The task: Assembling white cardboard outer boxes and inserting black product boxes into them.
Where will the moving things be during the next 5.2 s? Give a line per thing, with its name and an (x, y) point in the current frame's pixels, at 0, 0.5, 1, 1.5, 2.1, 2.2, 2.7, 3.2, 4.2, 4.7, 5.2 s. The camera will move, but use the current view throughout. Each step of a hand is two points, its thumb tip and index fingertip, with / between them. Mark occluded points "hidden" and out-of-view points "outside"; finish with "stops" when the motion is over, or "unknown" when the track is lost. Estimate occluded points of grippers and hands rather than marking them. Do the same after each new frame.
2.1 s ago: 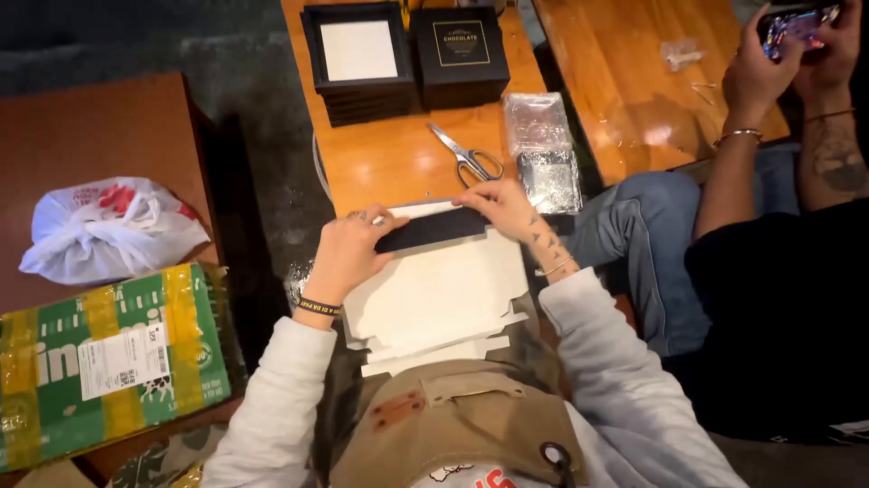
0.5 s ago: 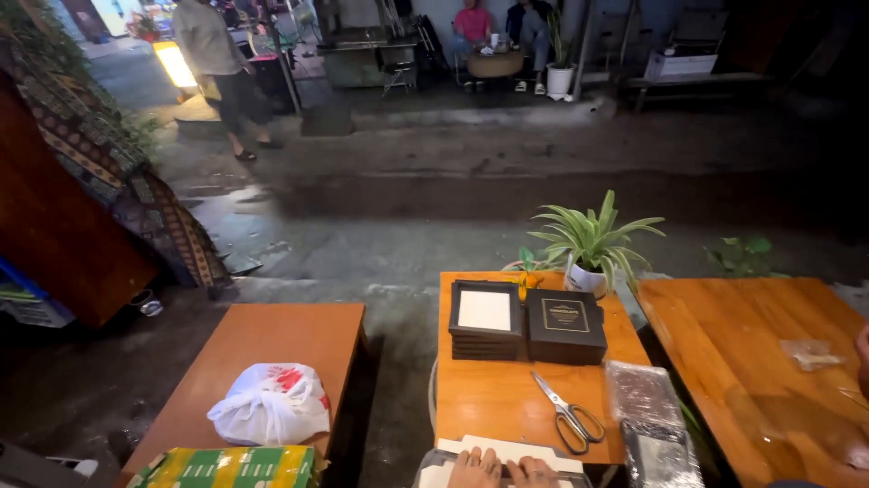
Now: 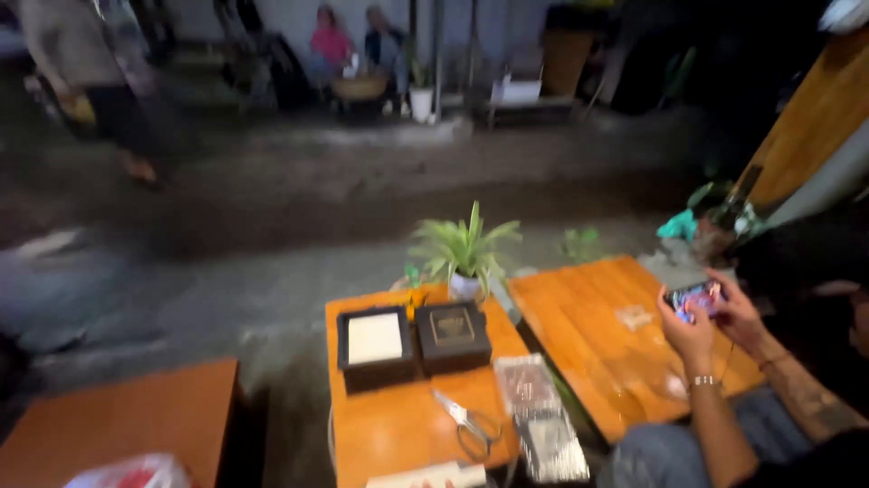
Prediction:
left hand: (438, 477)/(419, 471) outside outside outside outside/(364, 455) outside/(361, 456) outside/(346, 453) (417, 480)/(410, 470) outside/(384, 475) unknown
right hand: (700, 301)/(673, 287) (480, 475)/(492, 459) outside outside outside/(457, 453) outside/(460, 450) (483, 475)/(511, 434) (517, 476)/(529, 446) outside/(414, 471) outside (697, 324)/(675, 299)

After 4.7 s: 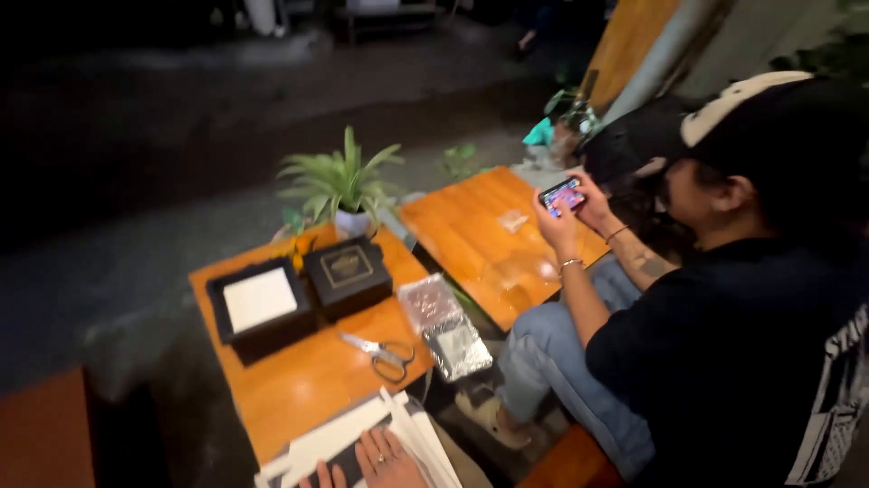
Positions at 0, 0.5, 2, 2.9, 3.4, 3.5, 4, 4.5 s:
white cardboard box blank with black outer side: (367, 468) hidden outside (361, 483) (366, 486) stops
right hand: (365, 464)/(361, 450) (568, 214)/(550, 196) (343, 473)/(327, 436) (344, 410)/(347, 404) (353, 409)/(351, 406) (360, 419)/(346, 410) (368, 438)/(362, 394) (345, 430)/(351, 425)

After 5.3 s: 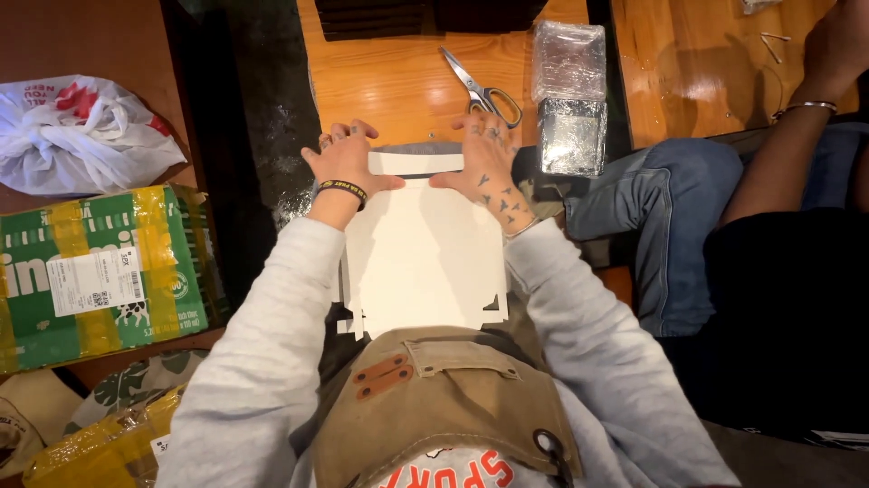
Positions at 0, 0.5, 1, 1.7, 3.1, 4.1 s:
white cardboard box blank with black outer side: (424, 247) (428, 257) (465, 270) (394, 247) (420, 302) (426, 288)
left hand: (396, 186)/(370, 141) (383, 193)/(371, 117) (438, 211)/(438, 159) (315, 282)/(291, 252) (414, 281)/(405, 246) (402, 225)/(396, 210)
right hand: (427, 183)/(454, 128) (493, 186)/(543, 109) (540, 261)/(558, 244) (486, 248)/(492, 209) (421, 279)/(408, 240) (431, 221)/(433, 208)

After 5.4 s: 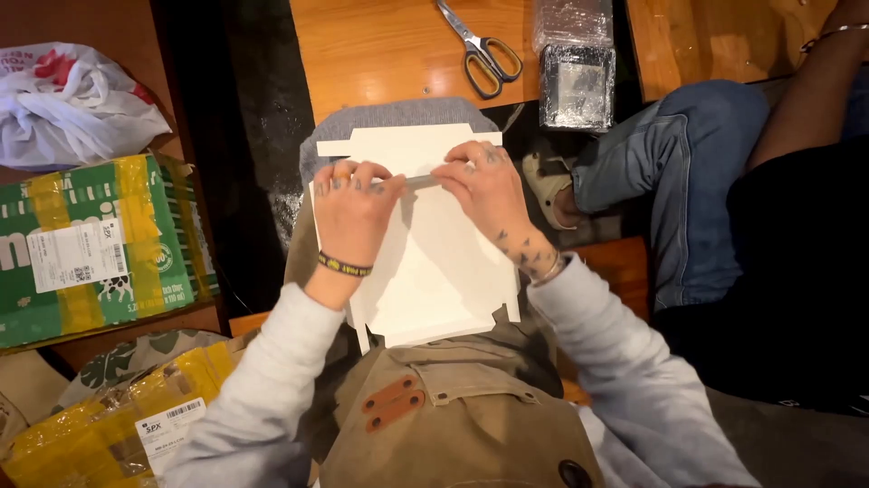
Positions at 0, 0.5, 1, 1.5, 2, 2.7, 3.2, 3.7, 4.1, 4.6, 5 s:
white cardboard box blank with black outer side: (424, 258) (422, 241) (414, 236) (405, 219) (406, 213) (469, 266) (469, 266) (469, 266) (417, 281) (441, 288) (439, 275)
left hand: (403, 188)/(395, 175) (406, 162)/(399, 158) (404, 182)/(392, 185) (404, 187)/(396, 190) (404, 182)/(368, 141) (351, 189)/(276, 136) unknown
right hand: (437, 180)/(440, 173) (425, 156)/(425, 152) (428, 177)/(435, 175) (423, 186)/(428, 184) (415, 181)/(447, 137) (468, 188)/(508, 107) (423, 310)/(408, 273) (423, 376)/(399, 320) (521, 233)/(527, 220) (494, 220)/(514, 190) (422, 181)/(425, 166)

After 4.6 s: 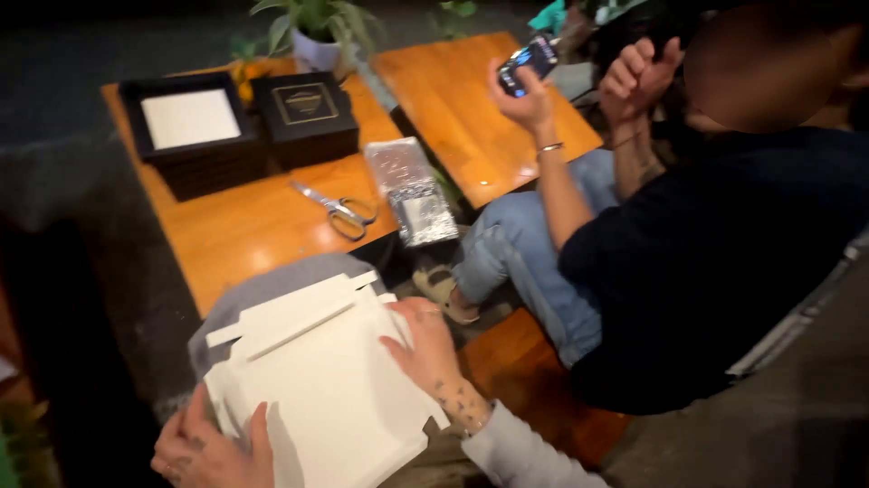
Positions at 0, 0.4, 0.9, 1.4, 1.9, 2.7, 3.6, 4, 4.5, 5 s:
white cardboard box blank with black outer side: (333, 407) (337, 401) (333, 394) (316, 394) (288, 395) (289, 394) (292, 405) (295, 402) (290, 396) (285, 400)
left hand: (264, 397)/(195, 390) (346, 390)/(292, 349) (346, 393)/(284, 340) (286, 416)/(190, 409) (244, 431)/(233, 426) (256, 422)/(247, 410) (247, 404)/(226, 381) (247, 400)/(235, 371) (249, 392)/(237, 376) (244, 390)/(257, 371)
right hand: (381, 337)/(388, 306) (311, 327)/(311, 314) (309, 309)/(306, 290) (400, 359)/(406, 340) (377, 372)/(395, 355) (375, 362)/(375, 342) (361, 339)/(351, 307) (363, 340)/(350, 317) (363, 336)/(352, 315) (357, 337)/(333, 324)

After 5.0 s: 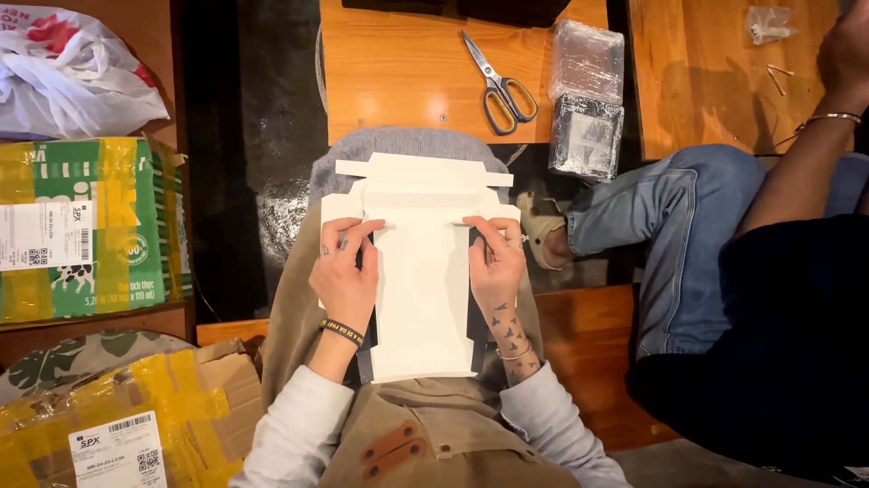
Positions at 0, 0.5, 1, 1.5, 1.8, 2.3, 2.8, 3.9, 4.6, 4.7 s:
white cardboard box blank with black outer side: (421, 282) (424, 282) (422, 277) (420, 280) (422, 282) (429, 300) (430, 307) (426, 326) (420, 319) (420, 319)
left hand: (362, 240)/(380, 228) (360, 241)/(384, 222) (362, 231)/(357, 220) (358, 243)/(358, 232) (356, 244)/(363, 231) (374, 263)/(368, 261) (374, 273)/(354, 250) (376, 271)/(366, 264) (372, 277)/(376, 262) (367, 261)/(371, 268)
right hand: (483, 243)/(468, 219) (483, 237)/(467, 219) (479, 231)/(495, 215) (479, 234)/(483, 228) (481, 236)/(484, 229) (481, 259)/(485, 253) (499, 269)/(513, 251) (490, 269)/(507, 266) (470, 259)/(460, 253) (469, 253)/(459, 253)

